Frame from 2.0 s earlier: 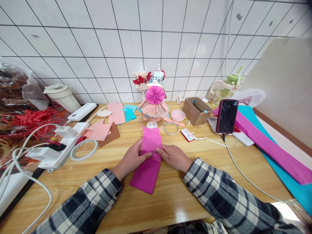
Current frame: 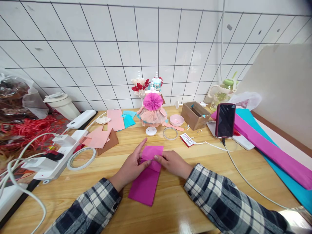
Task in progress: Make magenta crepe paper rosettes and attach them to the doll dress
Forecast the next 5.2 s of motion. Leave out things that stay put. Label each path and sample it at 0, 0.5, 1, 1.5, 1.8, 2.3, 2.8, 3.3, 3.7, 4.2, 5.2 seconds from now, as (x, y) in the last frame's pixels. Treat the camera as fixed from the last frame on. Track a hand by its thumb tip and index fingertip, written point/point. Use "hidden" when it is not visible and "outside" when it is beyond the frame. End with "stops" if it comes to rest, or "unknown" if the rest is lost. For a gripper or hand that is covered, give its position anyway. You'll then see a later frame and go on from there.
folded magenta crepe paper strip: (145, 185) (145, 185) (144, 185) (144, 188) (144, 190) (144, 191) (144, 192) (144, 192) (143, 193) (144, 192) (141, 194)
small dark scissors: hidden (157, 161) (155, 161) (157, 160) (155, 161) hidden hidden hidden hidden hidden (167, 146)
left hand: (153, 160)/(146, 139) (153, 161)/(145, 139) (153, 162)/(146, 139) (154, 163)/(147, 140) (155, 165)/(149, 141) (156, 165)/(149, 141) (157, 166)/(149, 142) (157, 165)/(149, 141) stops
right hand: (155, 157)/(156, 163) (154, 158)/(157, 165) (155, 157)/(155, 163) (157, 155)/(160, 164) (155, 157)/(163, 165) (154, 157)/(164, 164) (153, 158)/(163, 165) (153, 158)/(161, 165) (153, 157)/(159, 165) (153, 157)/(159, 165) (165, 148)/(164, 148)

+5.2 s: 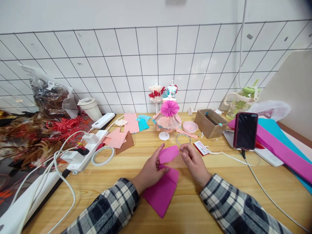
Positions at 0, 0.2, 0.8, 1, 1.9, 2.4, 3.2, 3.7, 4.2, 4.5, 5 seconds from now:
folded magenta crepe paper strip: (161, 194) (161, 194) (155, 176) (144, 152) (139, 153) stops
small magenta crepe paper piece: (169, 155) (169, 158) (178, 154) (177, 154) (163, 175) (151, 150) (161, 165) (166, 160) (153, 147) stops
small dark scissors: (182, 151) (183, 156) (189, 148) (189, 149) (177, 165) (180, 169) (178, 163) (179, 155) (173, 163) stops
left hand: (170, 168)/(162, 144) (169, 171)/(166, 147) (155, 154)/(153, 138) (144, 146)/(142, 135) (162, 162)/(166, 159) (150, 148)/(151, 145) (160, 156)/(160, 160) (169, 168)/(171, 162) (159, 154)/(155, 146) (162, 156)/(155, 146) (164, 157)/(157, 147)
right hand: (180, 153)/(179, 154) (175, 156)/(175, 148) (184, 149)/(184, 142) (183, 150)/(183, 143) (172, 168)/(166, 163) (174, 158)/(169, 161) (169, 170)/(171, 167) (173, 156)/(174, 156) (172, 157)/(171, 166) stops

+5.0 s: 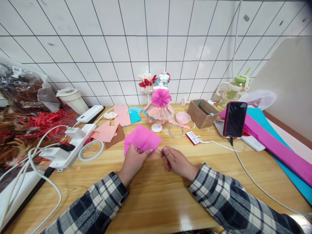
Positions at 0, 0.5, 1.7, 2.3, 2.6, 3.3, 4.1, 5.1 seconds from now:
small magenta crepe paper piece: (144, 140) (145, 140) (145, 140) (148, 141) (149, 142) (150, 142) (147, 141) (150, 143)
left hand: (155, 149)/(148, 140) (156, 150)/(149, 142) (155, 148)/(148, 141) (156, 150)/(147, 138) (157, 151)/(144, 133) (157, 151)/(144, 132) (156, 150)/(141, 131) (158, 152)/(145, 134)

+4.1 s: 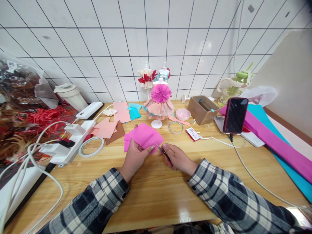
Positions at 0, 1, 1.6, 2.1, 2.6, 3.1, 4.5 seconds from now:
small magenta crepe paper piece: (147, 137) (149, 139) (151, 139) (151, 139) (152, 139) (152, 140) (153, 142)

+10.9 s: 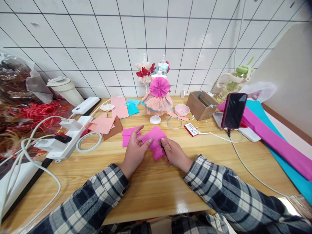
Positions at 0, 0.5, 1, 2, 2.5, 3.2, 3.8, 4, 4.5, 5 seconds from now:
right hand: (161, 138)/(161, 150) (160, 139)/(159, 150) (160, 138)/(160, 151) (160, 139)/(161, 152) (161, 138)/(160, 152) (163, 137)/(162, 152) (156, 143)/(156, 151) (156, 143)/(156, 152) (156, 142)/(154, 149) (156, 143)/(152, 146)

